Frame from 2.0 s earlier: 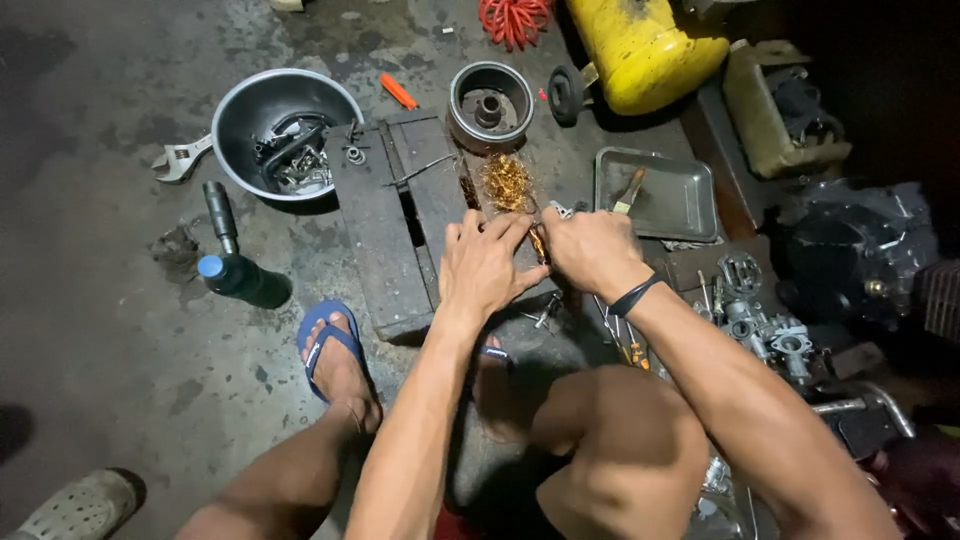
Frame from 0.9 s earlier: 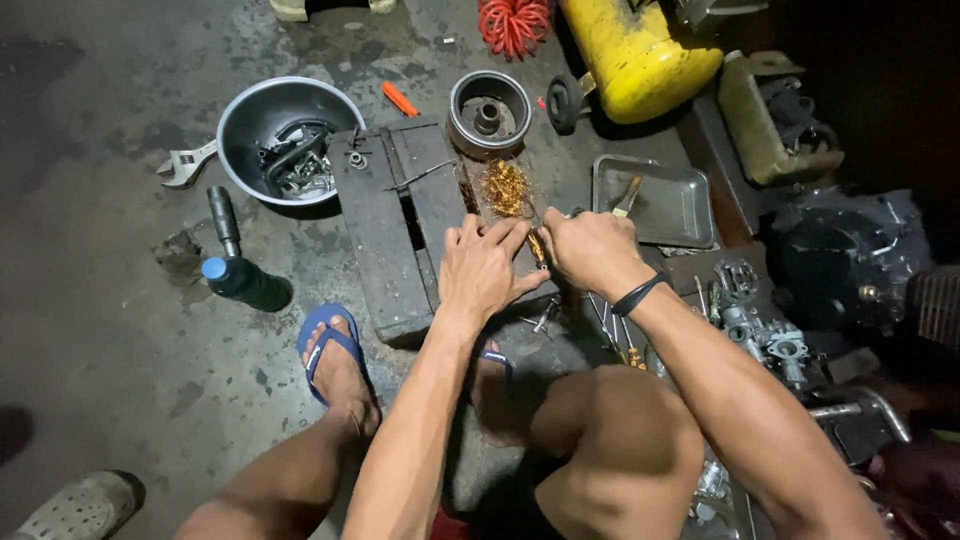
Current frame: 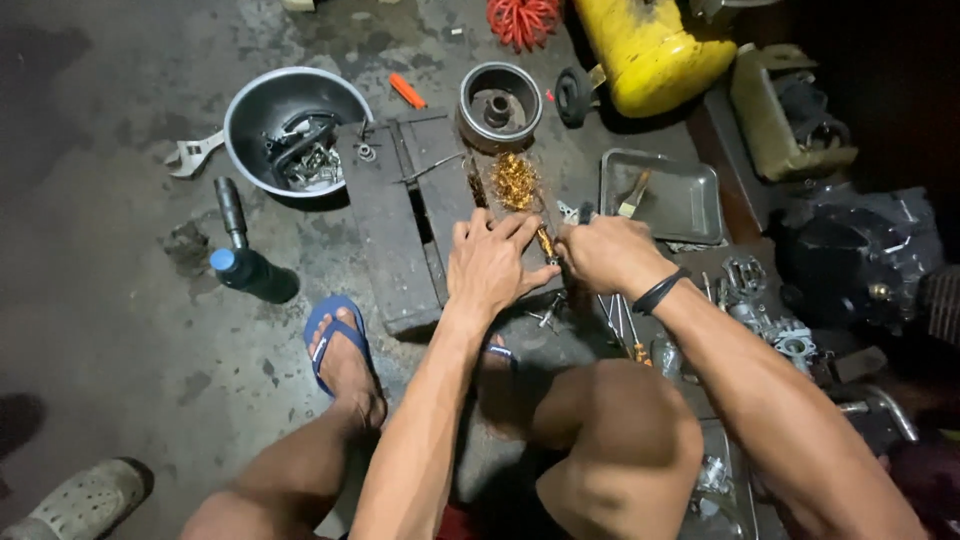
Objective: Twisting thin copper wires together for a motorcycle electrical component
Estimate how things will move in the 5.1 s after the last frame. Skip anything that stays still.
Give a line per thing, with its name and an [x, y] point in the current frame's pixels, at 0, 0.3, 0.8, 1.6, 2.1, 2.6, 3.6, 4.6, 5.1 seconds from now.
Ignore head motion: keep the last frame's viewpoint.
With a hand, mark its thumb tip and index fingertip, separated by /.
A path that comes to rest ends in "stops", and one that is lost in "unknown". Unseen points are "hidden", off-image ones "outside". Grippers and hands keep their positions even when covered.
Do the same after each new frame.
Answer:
silver cutter blade: hidden hidden hidden hidden hidden [562, 208] hidden hidden [566, 268]
right hand: [565, 250]/[569, 249] [564, 245]/[569, 247] [551, 231]/[567, 237] [563, 258]/[571, 245] [567, 261]/[577, 252] [562, 231]/[575, 232] [565, 238]/[568, 238] [569, 247]/[581, 256] [559, 242]/[557, 232]

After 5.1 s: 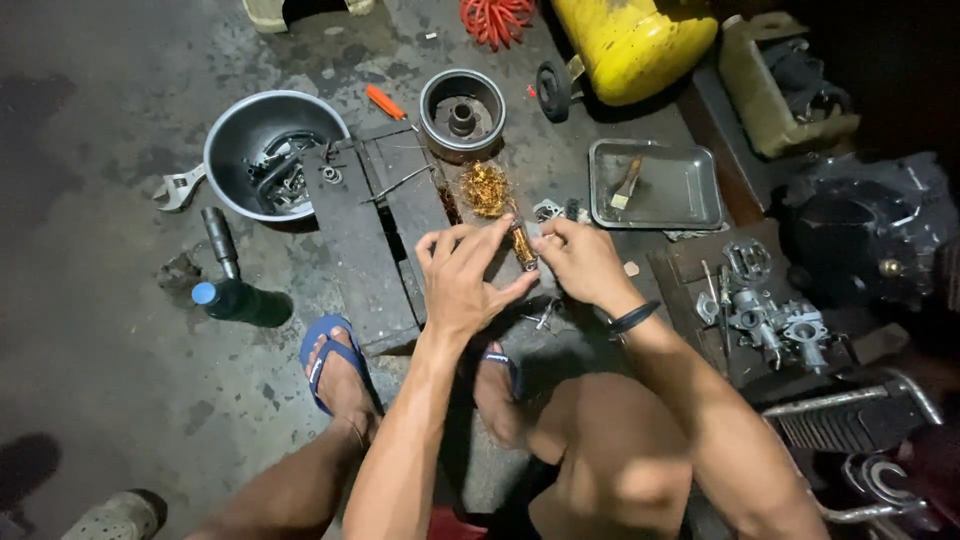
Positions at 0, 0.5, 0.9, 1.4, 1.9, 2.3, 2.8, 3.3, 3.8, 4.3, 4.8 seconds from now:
small copper-wound coil core: [522, 246] [513, 236] [511, 242] [502, 244] [504, 249] [503, 247] [500, 252] [499, 251] [496, 249] [490, 245] [486, 252]
left hand: [534, 271]/[511, 219] [526, 264]/[496, 212] [503, 250]/[498, 218] [500, 251]/[491, 215] [500, 259]/[491, 217] [489, 251]/[490, 216] [494, 248]/[491, 229] [490, 249]/[489, 233] [489, 248]/[486, 229] [487, 240]/[481, 222] [480, 241]/[474, 222]
right hand: [538, 245]/[536, 234] [539, 238]/[538, 234] [519, 253]/[516, 239] [508, 268]/[509, 248] [505, 271]/[510, 257] [503, 266]/[513, 254] [507, 257]/[506, 247] [508, 252]/[506, 255] [513, 247]/[507, 252] [500, 254]/[500, 240] [500, 245]/[495, 248]

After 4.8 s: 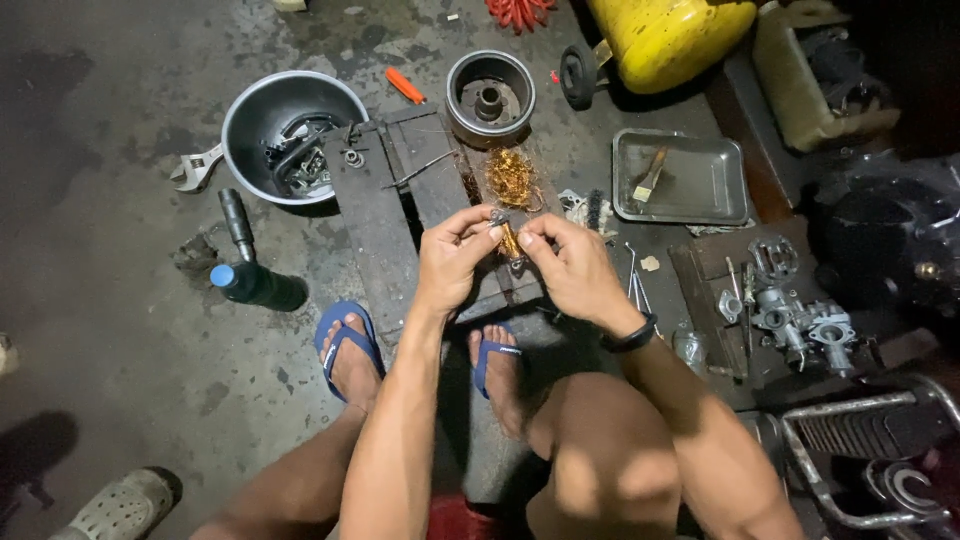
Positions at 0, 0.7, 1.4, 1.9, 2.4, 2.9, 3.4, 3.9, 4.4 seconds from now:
small copper-wound coil core: [509, 241] [516, 226] [518, 225] [522, 227] [523, 229] [526, 230] [530, 232] [523, 226] [500, 220]
silver cutter blade: hidden [543, 240] [551, 249] [537, 223] [531, 222] [540, 231] [535, 223] [558, 253] [531, 261]
left hand: [502, 230]/[497, 210] [507, 222]/[496, 192] [504, 226]/[508, 197] [504, 222]/[517, 201] [508, 225]/[519, 202] [511, 224]/[523, 202] [517, 230]/[531, 210] [507, 224]/[522, 201] [482, 217]/[482, 192]
right hand: [524, 235]/[518, 238] [550, 262]/[553, 241] [553, 253]/[557, 234] [543, 233]/[549, 228] [537, 230]/[547, 235] [554, 237]/[569, 245] [542, 231]/[565, 230] [569, 247]/[573, 240] [531, 234]/[522, 217]

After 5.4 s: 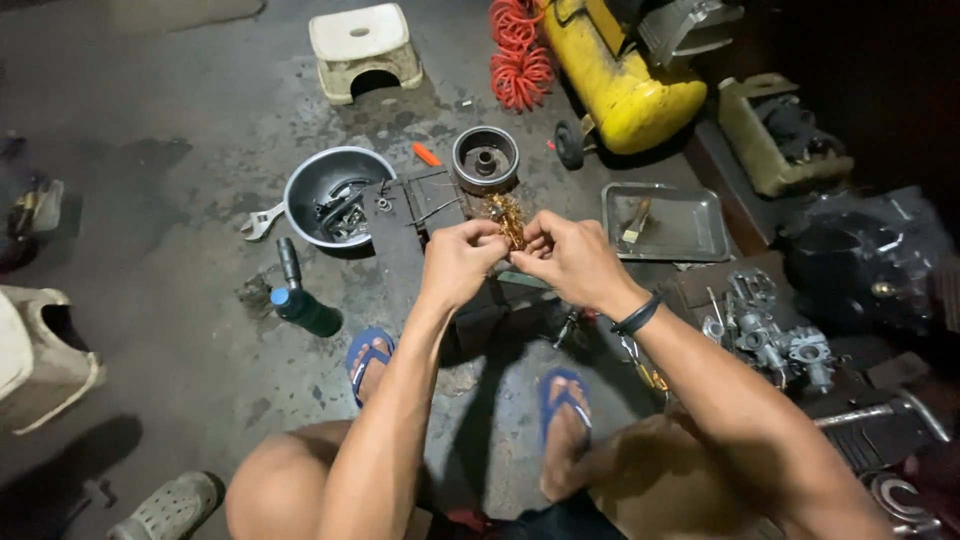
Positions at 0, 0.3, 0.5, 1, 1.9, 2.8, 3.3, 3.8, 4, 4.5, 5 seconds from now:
small copper-wound coil core: [511, 233] [521, 221] [534, 215] [536, 207] [515, 217] [519, 213] [513, 217] [520, 206] [518, 208] [517, 207] [522, 213]
left hand: [506, 239]/[501, 228] [516, 236]/[512, 232] [522, 221]/[525, 222] [520, 206]/[531, 203] [513, 224]/[508, 217] [509, 215]/[514, 206] [501, 225]/[504, 220] [508, 214]/[513, 205] [516, 217]/[507, 203] [513, 220]/[505, 204] [517, 218]/[514, 198]
right hand: [517, 259]/[527, 243] [521, 251]/[536, 238] [531, 239]/[549, 230] [536, 227]/[543, 222] [509, 243]/[526, 232] [522, 233]/[526, 227] [508, 243]/[527, 235] [526, 230]/[524, 226] [520, 235]/[524, 216] [533, 220]/[529, 216] [538, 218]/[525, 208]

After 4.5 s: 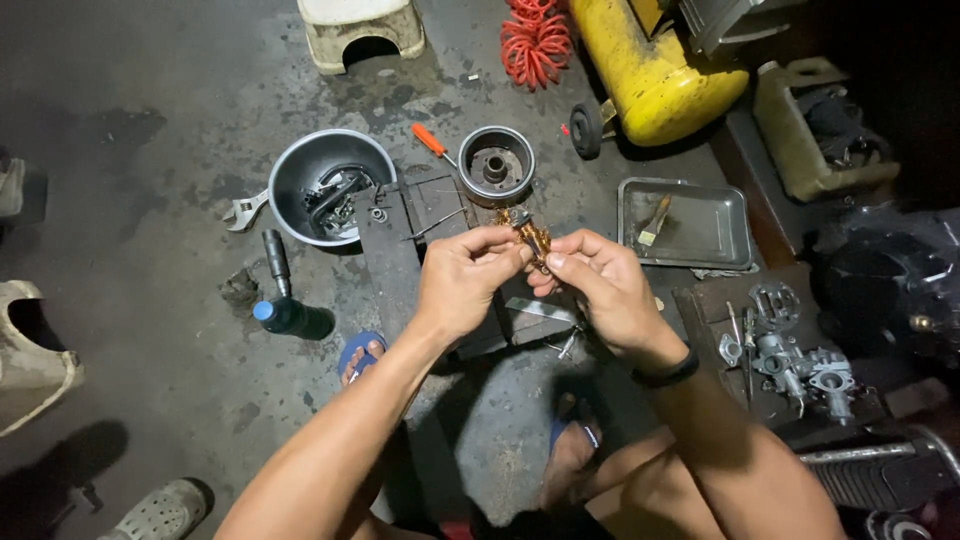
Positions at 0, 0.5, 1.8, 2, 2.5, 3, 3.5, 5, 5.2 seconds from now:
small copper-wound coil core: [533, 240] [538, 247] [495, 276] [482, 261] [452, 244] [455, 241] [484, 248] [467, 258] [464, 253]
tangled bundle of copper wire: [509, 219] [509, 219] [509, 219] [509, 219] [510, 234] [504, 241] [501, 243] stops
left hand: [527, 255]/[518, 234] [533, 254]/[529, 230] [484, 285]/[492, 263] [474, 273]/[478, 250] [449, 259]/[447, 237] [451, 255]/[446, 227] [471, 250]/[476, 228] [478, 275]/[474, 247] [469, 250]/[461, 212]
right hand: [551, 260]/[545, 251] [557, 255]/[541, 240] [533, 269]/[528, 250] [554, 223]/[548, 210] [518, 245]/[524, 222] [522, 239]/[526, 238] [500, 270]/[506, 221] [514, 248]/[515, 245] [508, 247]/[508, 244]

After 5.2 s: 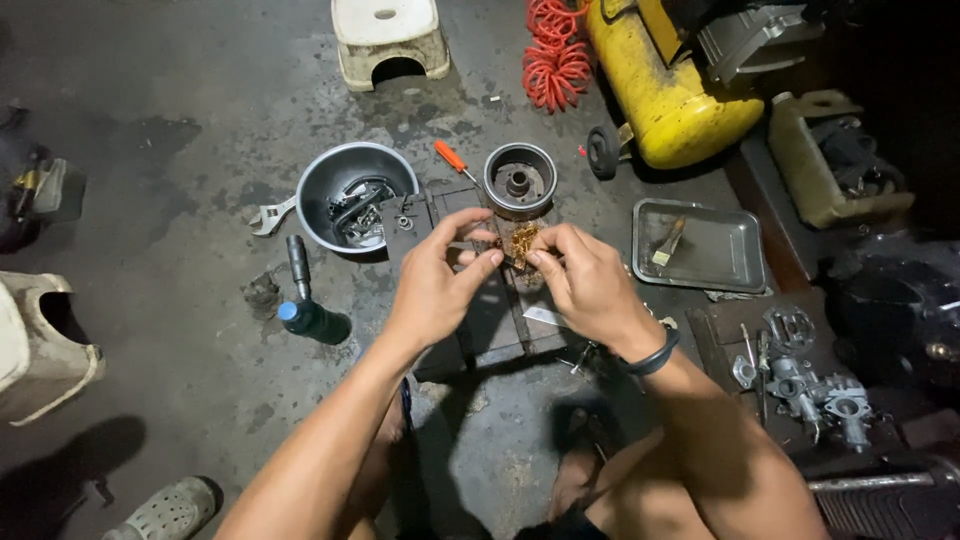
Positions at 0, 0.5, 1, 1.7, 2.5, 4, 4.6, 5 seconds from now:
small copper-wound coil core: [492, 258] [503, 274] [461, 235] [469, 242] [485, 245] [465, 262] [498, 258] [506, 256]
left hand: [498, 255]/[491, 219] [506, 283]/[514, 277] [458, 246]/[456, 245] [466, 248]/[461, 240] [485, 257]/[480, 245] [488, 270]/[482, 258] [495, 271]/[494, 227] [495, 262]/[496, 252]
right hand: [534, 254]/[533, 252] [543, 245]/[543, 250] [537, 259]/[531, 262] [543, 244]/[541, 242] [509, 267]/[505, 224] [558, 205]/[543, 210] [510, 264]/[501, 238] [515, 263]/[509, 240]

